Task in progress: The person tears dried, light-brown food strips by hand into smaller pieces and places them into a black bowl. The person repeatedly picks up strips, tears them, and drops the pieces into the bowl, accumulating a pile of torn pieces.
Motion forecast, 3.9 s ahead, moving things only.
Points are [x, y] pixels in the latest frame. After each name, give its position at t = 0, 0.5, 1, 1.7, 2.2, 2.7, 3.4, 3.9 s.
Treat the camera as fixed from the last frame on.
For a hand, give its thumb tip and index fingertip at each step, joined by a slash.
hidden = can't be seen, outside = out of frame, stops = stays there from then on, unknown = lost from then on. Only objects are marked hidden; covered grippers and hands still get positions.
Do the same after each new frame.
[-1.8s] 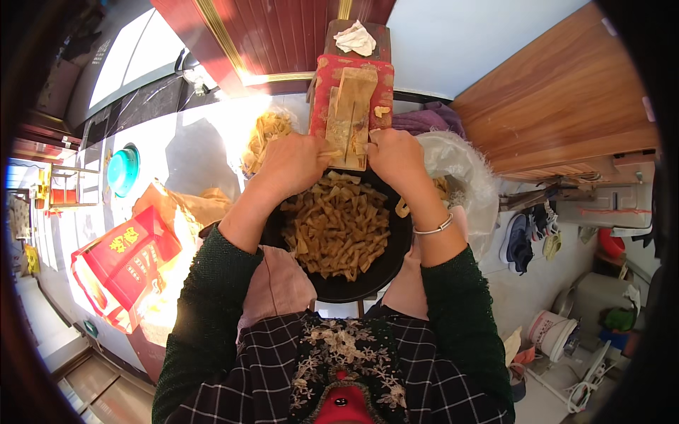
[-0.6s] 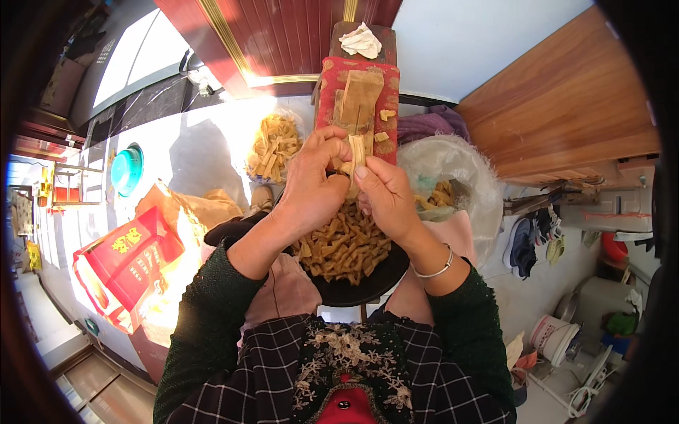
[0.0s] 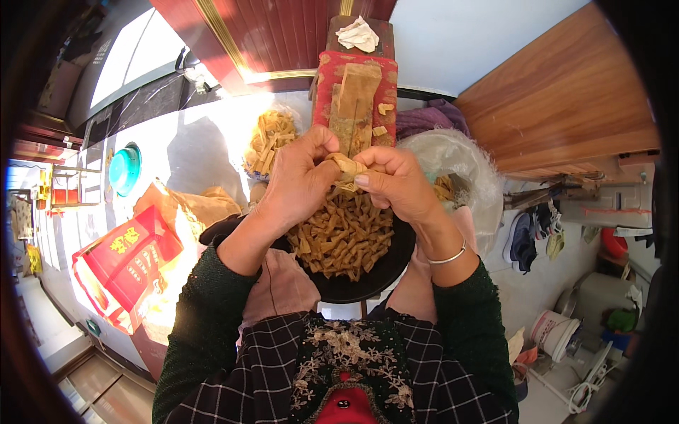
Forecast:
long light-brown tofu skin strip: [348, 170] [352, 164] [345, 175] [350, 125] [339, 162] [343, 160] [348, 173] [344, 173]
left hand: [335, 159]/[332, 158] [356, 177]/[330, 189] [348, 179]/[333, 162] [340, 132]/[333, 125] [318, 115]/[348, 139] [321, 151]/[336, 126] [333, 166]/[340, 167] [333, 163]/[329, 163]
right hand: [356, 177]/[349, 169] [362, 164]/[350, 163] [373, 176]/[374, 180] [368, 121]/[375, 126] [344, 149]/[333, 174] [346, 173]/[328, 168] [350, 175]/[357, 183] [359, 177]/[349, 176]

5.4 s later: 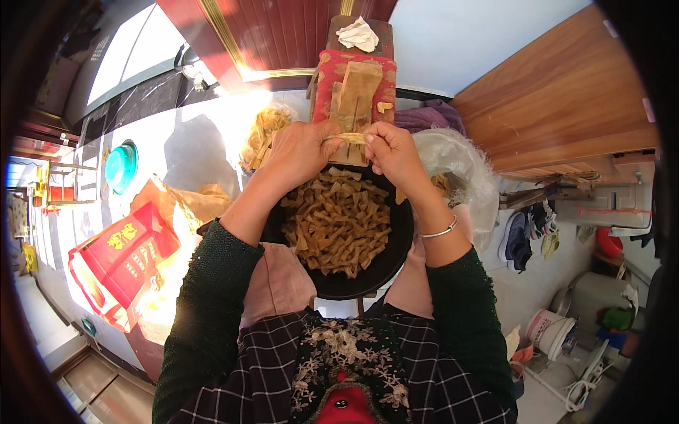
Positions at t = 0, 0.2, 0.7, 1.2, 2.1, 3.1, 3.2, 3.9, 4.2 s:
long light-brown tofu skin strip: [351, 138] [349, 141] [344, 160] [346, 160] [349, 177] [358, 170] [361, 174] [362, 118] [380, 185]
left hand: [342, 142]/[333, 138] [337, 144]/[325, 142] [324, 129]/[354, 151] [293, 158]/[315, 135] [330, 167]/[328, 172] [330, 168]/[308, 188] [333, 171]/[313, 174] [340, 122]/[337, 116] [325, 140]/[318, 130]
right hand: [365, 138]/[363, 146] [361, 136]/[367, 141] [350, 145]/[340, 175] [362, 191]/[334, 176] [354, 182]/[351, 174] [377, 173]/[380, 178] [379, 172]/[381, 177] [375, 117]/[379, 125] [377, 118]/[387, 129]

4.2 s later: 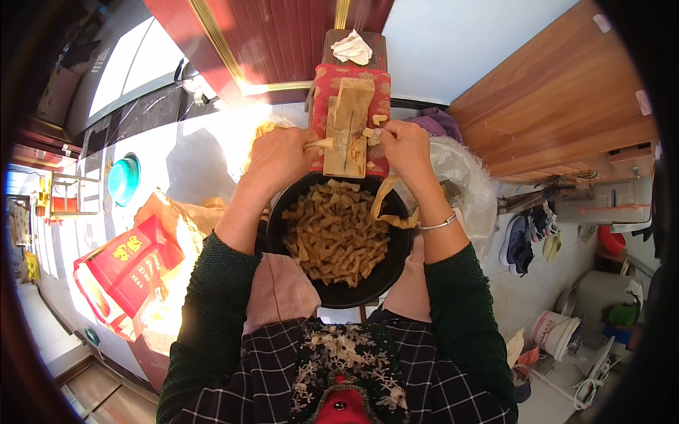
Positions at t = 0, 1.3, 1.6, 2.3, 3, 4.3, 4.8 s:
long light-brown tofu skin strip: [380, 196] [356, 182] [352, 192] [362, 184] [369, 192] [381, 204] [358, 210]
left hand: [326, 153]/[319, 143] [336, 177]/[342, 168] [337, 182]/[337, 185] [356, 190]/[339, 194] [336, 193]/[319, 206] [336, 159]/[324, 159] [335, 152]/[358, 168]
right hand: [376, 130]/[386, 140] [358, 175]/[365, 194] [358, 183]/[357, 183] [377, 181]/[366, 177] [383, 187]/[384, 198] [360, 149]/[368, 153] [344, 165]/[340, 182]

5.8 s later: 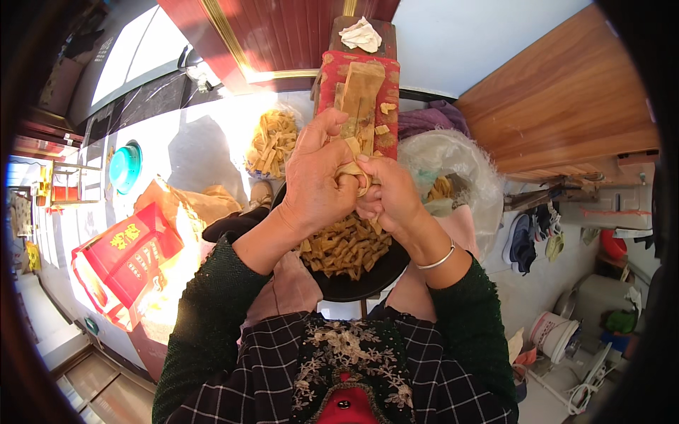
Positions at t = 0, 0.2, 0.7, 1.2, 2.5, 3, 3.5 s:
long light-brown tofu skin strip: [356, 172] [357, 184] [352, 187] [360, 178] [391, 170] [349, 178] [354, 165]
left hand: [345, 165]/[348, 159] [341, 167]/[341, 171] [340, 168]/[337, 168] [356, 169]/[333, 195] [328, 140]/[318, 134] [266, 93]/[284, 115] [347, 148]/[369, 132]
right hand: [361, 162]/[364, 181] [360, 172]/[367, 184] [361, 188]/[356, 184] [369, 180]/[366, 183] [384, 111]/[393, 127] [339, 161]/[334, 181] [338, 173]/[349, 151]

